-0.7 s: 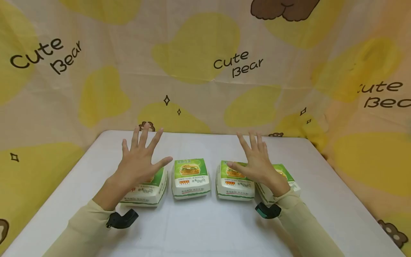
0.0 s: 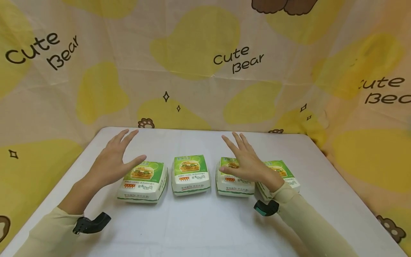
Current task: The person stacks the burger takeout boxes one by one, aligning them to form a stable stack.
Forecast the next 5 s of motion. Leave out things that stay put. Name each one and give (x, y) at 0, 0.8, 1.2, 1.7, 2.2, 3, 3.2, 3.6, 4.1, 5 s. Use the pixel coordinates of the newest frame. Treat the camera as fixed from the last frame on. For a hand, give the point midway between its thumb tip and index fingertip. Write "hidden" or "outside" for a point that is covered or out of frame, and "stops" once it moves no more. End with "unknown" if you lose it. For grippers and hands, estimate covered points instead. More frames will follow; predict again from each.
green and white burger box: (191, 175) (191, 175) (191, 175) (191, 175) (191, 175) (191, 174) (191, 172) (189, 164) (177, 160) (146, 161)
left hand: (138, 144) (124, 159) (122, 168) (123, 174) (124, 177) (127, 177) stops
right hand: (219, 153) (209, 158) (204, 163) (199, 164) (196, 168) (195, 168) (195, 166) (195, 160) (185, 155) (156, 157)

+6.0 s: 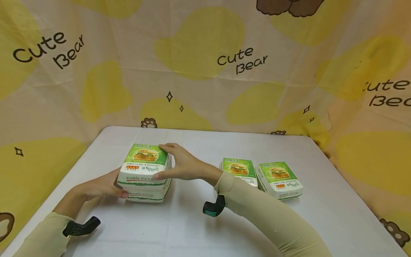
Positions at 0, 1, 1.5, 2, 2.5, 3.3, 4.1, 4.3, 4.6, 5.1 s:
left hand: (130, 181) (131, 184) (131, 181) (130, 182) (123, 173) (110, 147) (120, 151) (121, 153) (123, 155) (122, 157)
right hand: (153, 160) (154, 160) (154, 161) (154, 163) (155, 163) (172, 159) (196, 159) (202, 160) (210, 160) (223, 163)

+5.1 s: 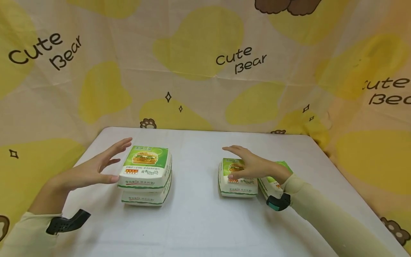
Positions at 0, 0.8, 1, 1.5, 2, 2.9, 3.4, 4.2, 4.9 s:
green and white burger box: (238, 178) (238, 178) (238, 178) (238, 177) (236, 173) (229, 165) (219, 156) (196, 144) (171, 141)
right hand: (223, 163) (234, 168) (235, 169) (239, 173) (236, 170) (231, 160) (221, 153) (200, 139) (177, 136)

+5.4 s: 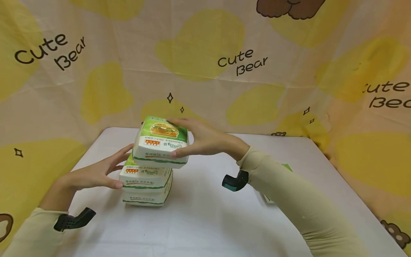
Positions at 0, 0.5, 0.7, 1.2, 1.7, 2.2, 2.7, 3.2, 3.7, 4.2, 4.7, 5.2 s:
green and white burger box: (161, 142) (148, 144) (144, 145) (142, 150) (139, 150) (140, 151) (141, 152) (144, 152) stops
left hand: (126, 164) (126, 166) (126, 168) (126, 169) (126, 171) (126, 170) (126, 171) (126, 167) (125, 166) (118, 162) (105, 146) (103, 139)
right hand: (166, 137) (151, 139) (147, 141) (144, 144) (142, 142) (142, 142) (143, 143) (143, 143) (144, 142) (150, 136) (170, 127) (194, 135)

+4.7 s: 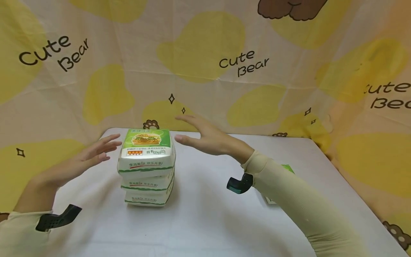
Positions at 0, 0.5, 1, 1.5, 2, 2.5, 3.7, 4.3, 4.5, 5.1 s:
left hand: (108, 147) (105, 140) (103, 140) (103, 140) (107, 137) (114, 144) (126, 151) (122, 151) stops
right hand: (172, 128) (195, 135) (219, 147) (241, 157) (260, 161) (278, 170) (288, 181) (286, 181) (285, 181) (279, 172)

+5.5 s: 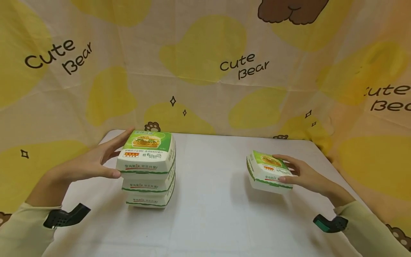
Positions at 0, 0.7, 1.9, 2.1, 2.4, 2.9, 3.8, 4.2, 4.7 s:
green and white burger box: (270, 172) (256, 164) (243, 151) (239, 150) (235, 146) (224, 139) (194, 126) (171, 126) (147, 125)
right hand: (274, 168) (261, 159) (247, 147) (244, 145) (240, 142) (229, 136) (200, 121) (177, 120) (153, 117)

